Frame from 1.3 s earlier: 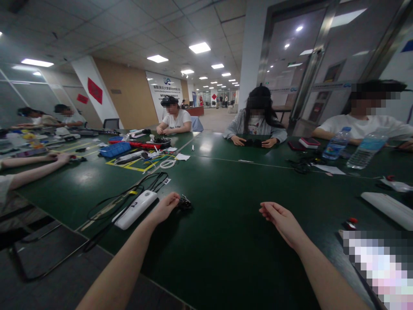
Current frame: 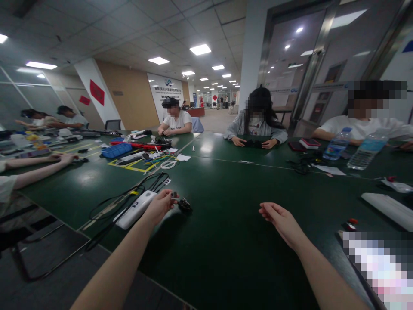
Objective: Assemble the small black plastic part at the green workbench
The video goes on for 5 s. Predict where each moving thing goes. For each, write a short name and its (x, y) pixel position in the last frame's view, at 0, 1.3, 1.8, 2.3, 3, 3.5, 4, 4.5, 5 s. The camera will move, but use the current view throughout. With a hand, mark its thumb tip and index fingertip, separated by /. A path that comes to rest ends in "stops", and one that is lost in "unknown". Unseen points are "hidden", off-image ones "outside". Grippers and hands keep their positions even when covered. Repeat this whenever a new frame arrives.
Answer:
left hand: (175, 194)/(173, 193) (180, 210)/(184, 204) (184, 210)/(183, 205) (183, 208)/(183, 203) (182, 210)/(183, 205) (178, 207)/(178, 202) (181, 212)/(185, 207) (181, 213)/(185, 209) (182, 214)/(188, 210)

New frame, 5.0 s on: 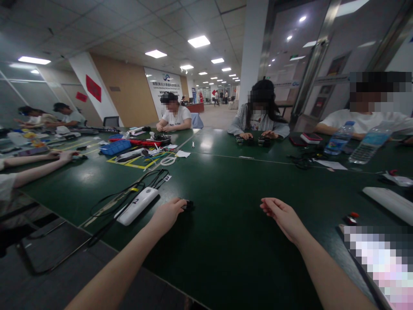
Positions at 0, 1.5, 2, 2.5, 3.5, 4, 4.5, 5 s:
small black plastic part: (189, 205) (185, 200) (187, 200) (185, 199) (182, 198) stops
left hand: (182, 210)/(188, 206) (181, 204)/(182, 202) (181, 205)/(184, 201) (179, 202)/(181, 200) (174, 203)/(178, 194) (173, 200)/(176, 197) (178, 199)/(177, 196) (177, 198)/(177, 197)

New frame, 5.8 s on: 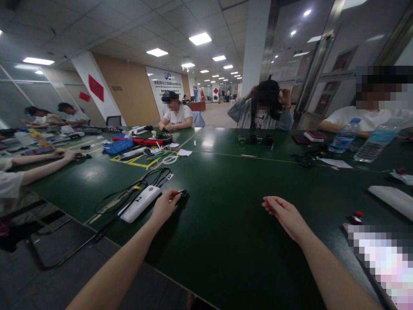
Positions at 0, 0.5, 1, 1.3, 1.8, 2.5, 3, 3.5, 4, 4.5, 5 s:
small black plastic part: (183, 195) (184, 195) (185, 194) (184, 194) (185, 194) (183, 195) (180, 191) (177, 187) stops
left hand: (180, 195)/(179, 195) (180, 196)/(180, 196) (181, 198)/(180, 197) (182, 198)/(181, 197) (182, 199)/(181, 197) (180, 201)/(180, 193) (175, 197)/(176, 189) (172, 196)/(171, 190) (169, 198)/(172, 191) (170, 197)/(170, 190) (168, 198)/(169, 195)

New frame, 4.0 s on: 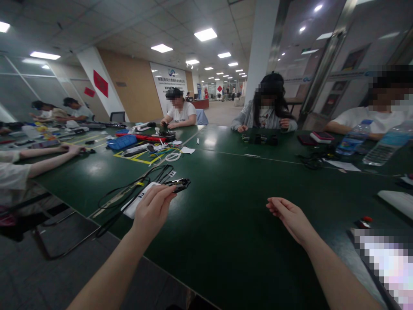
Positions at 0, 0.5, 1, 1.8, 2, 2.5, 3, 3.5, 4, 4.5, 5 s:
small black plastic part: (180, 185) (179, 184) (179, 185) (180, 184) (181, 184) (182, 190) (220, 194) (250, 206) (253, 210) (251, 208) (251, 207)
left hand: (172, 195)/(176, 188) (173, 194)/(173, 188) (171, 196)/(173, 192) (174, 190)/(176, 179) (177, 187)/(179, 179) (179, 192)/(180, 187) (218, 201)/(220, 193) (252, 215)/(253, 201) stops
right hand: (274, 200)/(268, 200) (273, 200)/(268, 200) (274, 200)/(268, 200) (273, 200)/(267, 200) (274, 200)/(267, 200) (276, 200)/(268, 201) (276, 200)/(268, 202) (275, 200)/(267, 201) (261, 219)/(256, 209) (262, 215)/(256, 208) (279, 199)/(276, 194)

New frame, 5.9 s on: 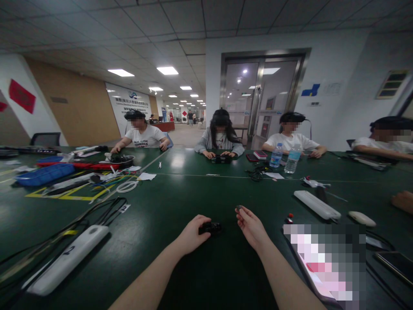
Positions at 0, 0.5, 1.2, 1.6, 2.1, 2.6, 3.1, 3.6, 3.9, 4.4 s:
small black plastic part: (210, 227) (210, 229) (210, 229) (208, 229) (211, 228) (200, 231) (169, 231) (168, 230) (132, 230) (125, 233)
tiny silver metal piece: (238, 208) (239, 206) (220, 220) (214, 229) (215, 228) hidden hidden hidden hidden hidden
left hand: (209, 234)/(213, 221) (209, 237)/(214, 226) (208, 236)/(214, 222) (209, 236)/(214, 225) (214, 230)/(216, 229) (197, 234)/(201, 231) (159, 231)/(162, 226) (173, 230)/(174, 228) (129, 230)/(130, 229) (122, 229)/(124, 227)
right hand: (240, 210)/(239, 207) (241, 208)/(239, 206) (223, 222)/(220, 216) (217, 231)/(214, 226) (217, 231)/(214, 224) (224, 223)/(220, 219) stops

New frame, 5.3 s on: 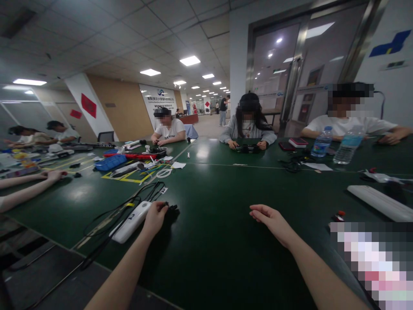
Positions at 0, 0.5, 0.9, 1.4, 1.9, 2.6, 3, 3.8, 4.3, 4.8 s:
small black plastic part: (171, 212) (171, 210) (171, 211) (173, 210) (174, 210) (174, 209) (175, 209) (175, 208) (172, 209) (185, 208)
left hand: (168, 206)/(165, 203) (167, 206)/(169, 203) (166, 207)/(167, 205) (167, 207)/(169, 206) (170, 209)/(172, 209) (172, 210)/(173, 209) (172, 212)/(174, 208) (171, 213)/(175, 208) (168, 213)/(169, 205) (179, 211)/(179, 200)

